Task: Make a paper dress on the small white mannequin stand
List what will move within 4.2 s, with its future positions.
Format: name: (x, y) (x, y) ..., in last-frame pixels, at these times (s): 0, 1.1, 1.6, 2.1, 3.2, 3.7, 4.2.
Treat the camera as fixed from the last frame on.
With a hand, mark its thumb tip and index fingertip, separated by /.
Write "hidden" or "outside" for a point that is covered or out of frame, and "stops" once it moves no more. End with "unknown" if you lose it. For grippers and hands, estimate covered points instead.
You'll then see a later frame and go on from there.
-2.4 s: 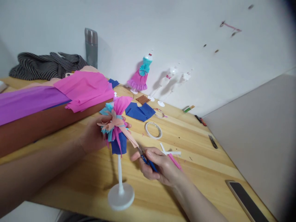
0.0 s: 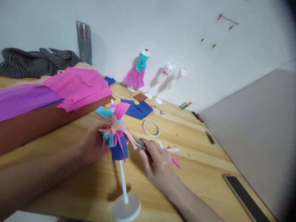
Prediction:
white mannequin stand with blue paper dress and peach flower: (119, 144) (118, 152) (118, 150) (117, 143) (117, 141) (122, 134) (121, 134)
blue thread snips: (145, 150) (145, 142) (144, 142) (144, 141) (144, 132) (145, 129) (148, 129)
left hand: (113, 124)/(120, 127) (120, 123)/(126, 136) (119, 119)/(127, 136) unknown
right hand: (141, 150)/(137, 142) (137, 148)/(139, 148) (136, 146)/(137, 149) (135, 144)/(138, 149) (134, 134)/(137, 139) (135, 130)/(138, 136) (137, 129)/(142, 135)

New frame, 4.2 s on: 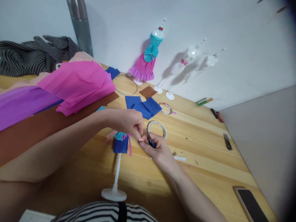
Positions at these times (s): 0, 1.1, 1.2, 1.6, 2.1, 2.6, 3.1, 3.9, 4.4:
blue thread snips: (151, 141) (162, 147) (161, 147) (161, 148) (156, 146) (153, 146) stops
left hand: (138, 136)/(135, 137) (141, 138)/(136, 138) (141, 138)/(136, 139) (147, 140)/(136, 136) (142, 138)/(137, 138) (139, 138)/(136, 139) stops
right hand: (137, 141)/(144, 147) (156, 149)/(154, 157) (156, 148)/(153, 157) (155, 149)/(151, 149) (153, 147)/(152, 155) (149, 146)/(152, 157) (149, 146)/(148, 155) (148, 145)/(145, 151) (149, 146)/(145, 151)

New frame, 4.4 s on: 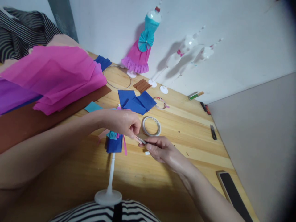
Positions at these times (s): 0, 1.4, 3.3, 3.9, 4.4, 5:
blue thread snips: (147, 144) (146, 144) (147, 139) (145, 144) (141, 147) (144, 144)
left hand: (132, 135)/(133, 137) (130, 134)/(128, 139) (134, 121)/(132, 127) (143, 149)/(138, 169) (137, 143)/(132, 155) (129, 142)/(129, 149)
right hand: (144, 144)/(140, 149) (143, 145)/(139, 150) (138, 140)/(142, 141) (137, 144)/(141, 148) (132, 147)/(136, 153) (137, 146)/(139, 152)

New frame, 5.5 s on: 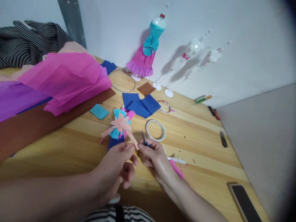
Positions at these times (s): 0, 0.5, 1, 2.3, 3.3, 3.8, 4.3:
blue thread snips: (146, 143) (145, 154) (147, 174) (146, 174) (146, 172) stops
left hand: (133, 145)/(135, 152) (134, 145)/(133, 152) (144, 143)/(136, 158) (139, 148)/(135, 159) (142, 149)/(134, 161) (139, 150)/(134, 162) (137, 151)/(134, 162)
right hand: (137, 144)/(141, 149) (140, 145)/(139, 154) (145, 162)/(137, 171) (141, 162)/(139, 170) (140, 157)/(138, 173) stops

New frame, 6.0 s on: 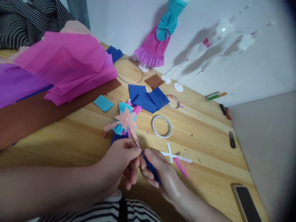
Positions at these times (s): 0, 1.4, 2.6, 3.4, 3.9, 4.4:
right hand: (144, 147)/(142, 166) (146, 149)/(143, 168) (147, 149)/(146, 169) (148, 149)/(147, 169) stops

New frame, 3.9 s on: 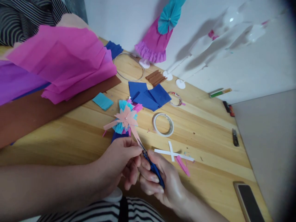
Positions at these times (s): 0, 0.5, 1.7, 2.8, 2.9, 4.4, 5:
blue thread snips: (152, 165) (151, 164) (156, 164) (158, 165) (159, 165) (159, 162) (158, 159)
right hand: (149, 149)/(148, 168) (148, 149)/(149, 168) (156, 154)/(145, 165) (152, 150)/(148, 163) (152, 150)/(147, 163) (152, 148)/(147, 163) (150, 146)/(149, 166)

